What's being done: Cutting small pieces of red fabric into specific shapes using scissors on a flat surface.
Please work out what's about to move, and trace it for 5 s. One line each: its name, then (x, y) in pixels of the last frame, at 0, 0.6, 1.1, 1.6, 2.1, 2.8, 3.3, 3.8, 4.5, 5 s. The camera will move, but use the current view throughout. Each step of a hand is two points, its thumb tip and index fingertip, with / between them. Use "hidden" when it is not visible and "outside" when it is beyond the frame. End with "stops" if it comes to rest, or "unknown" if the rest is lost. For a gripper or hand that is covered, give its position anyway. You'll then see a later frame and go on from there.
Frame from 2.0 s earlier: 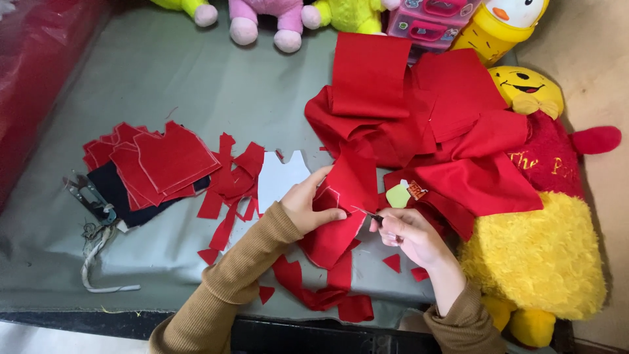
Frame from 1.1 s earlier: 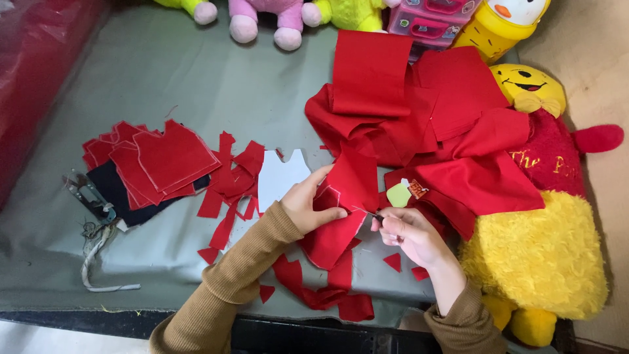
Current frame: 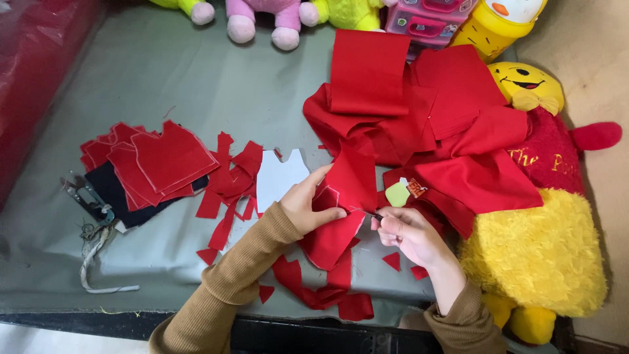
left hand: (346, 213)/(341, 163) (348, 211)/(341, 161) (348, 212)/(341, 162) (349, 212)/(342, 162) (349, 213)/(342, 162) (356, 218)/(349, 167) (355, 219)/(348, 167) (351, 226)/(346, 176) (355, 215)/(351, 207) (352, 216)/(350, 200)
right hand: (383, 221)/(373, 230) (382, 219)/(372, 230) (383, 220)/(373, 232) (382, 220)/(377, 233) (382, 221)/(378, 233) (379, 219)/(384, 236) (378, 220)/(382, 236) (374, 219)/(384, 232) (375, 219)/(386, 232) (374, 219)/(389, 231)

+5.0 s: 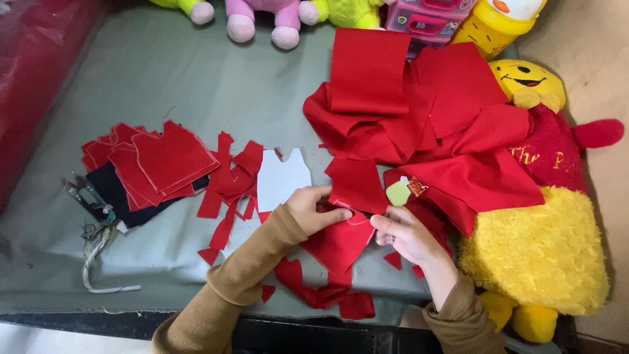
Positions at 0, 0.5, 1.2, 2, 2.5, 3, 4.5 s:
left hand: (353, 215)/(351, 199) (349, 217)/(357, 185) (348, 220)/(357, 180) (349, 225)/(362, 185) (351, 225)/(362, 186) (350, 226)/(363, 186) (353, 234)/(365, 193)
right hand: (375, 218)/(390, 231) (376, 219)/(389, 233) (375, 220)/(387, 234) (365, 220)/(377, 233) (361, 216)/(372, 233) (360, 215)/(374, 232) (364, 220)/(355, 197)

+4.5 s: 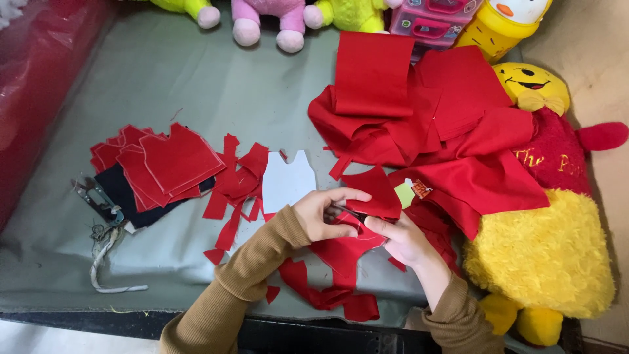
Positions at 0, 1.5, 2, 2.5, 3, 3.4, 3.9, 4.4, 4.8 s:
left hand: (358, 235)/(370, 194) (329, 166)/(339, 175) (343, 207)/(336, 199) (326, 169)/(320, 171) (349, 185)/(329, 176) (353, 195)/(328, 183) (360, 200)/(338, 185) (354, 198)/(335, 183) (354, 201)/(338, 188)
right hand: (368, 221)/(359, 198) (389, 204)/(379, 201) (382, 207)/(375, 198) (372, 209)/(354, 209) (359, 221)/(346, 222) (362, 221)/(349, 220) stops

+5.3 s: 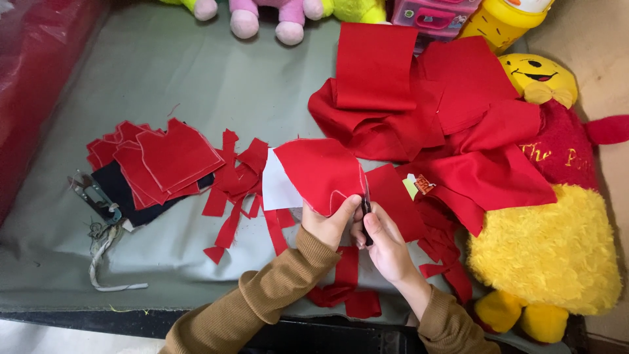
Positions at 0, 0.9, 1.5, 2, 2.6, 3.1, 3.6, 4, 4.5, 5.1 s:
left hand: (356, 196)/(342, 186) (358, 198)/(335, 176) (358, 201)/(333, 173) (358, 200)/(332, 174) (361, 203)/(340, 182) (370, 209)/(353, 194) (366, 208)/(348, 188) (355, 197)/(337, 175) (353, 188)/(333, 172) (358, 202)/(332, 178)
right hand: (370, 215)/(353, 219) (368, 215)/(354, 220) (368, 213)/(357, 221) (368, 213)/(358, 222) (368, 214)/(358, 223) (372, 211)/(361, 221) stops

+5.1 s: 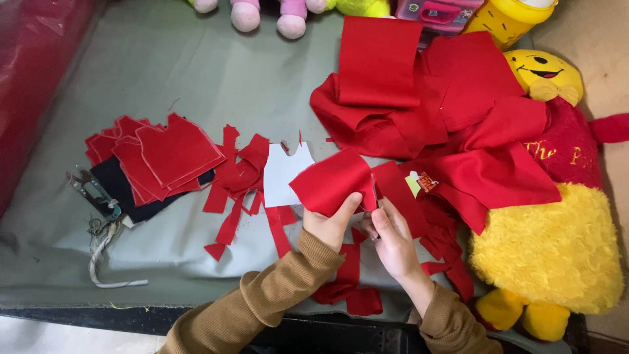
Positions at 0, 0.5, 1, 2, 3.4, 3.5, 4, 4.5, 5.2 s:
left hand: (361, 199)/(334, 175) (359, 201)/(335, 179) (359, 202)/(338, 181) (357, 198)/(336, 179) (352, 182)/(352, 176) (343, 181)/(350, 183) (344, 183)/(344, 183) (349, 182)/(333, 162) (356, 193)/(340, 172)
right hand: (378, 207)/(366, 217) (381, 209)/(369, 218) (380, 209)/(369, 218) (380, 208)/(371, 219) (403, 203)/(384, 199) (402, 201)/(385, 196) (378, 211)/(360, 209) (376, 212)/(360, 212) (378, 212)/(365, 218)

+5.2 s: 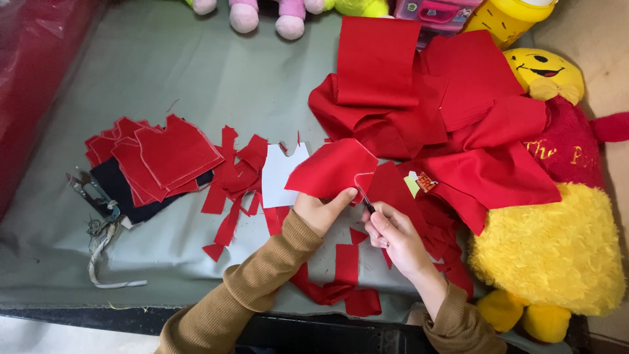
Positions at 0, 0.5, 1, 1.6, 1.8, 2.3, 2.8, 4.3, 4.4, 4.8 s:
left hand: (353, 193)/(338, 172) (352, 197)/(336, 177) (354, 197)/(337, 177) (356, 198)/(341, 178) (354, 198)/(342, 178) (353, 200)/(340, 181) (359, 192)/(341, 176) (361, 193)/(345, 177) (361, 194)/(345, 177) (361, 199)/(345, 184)

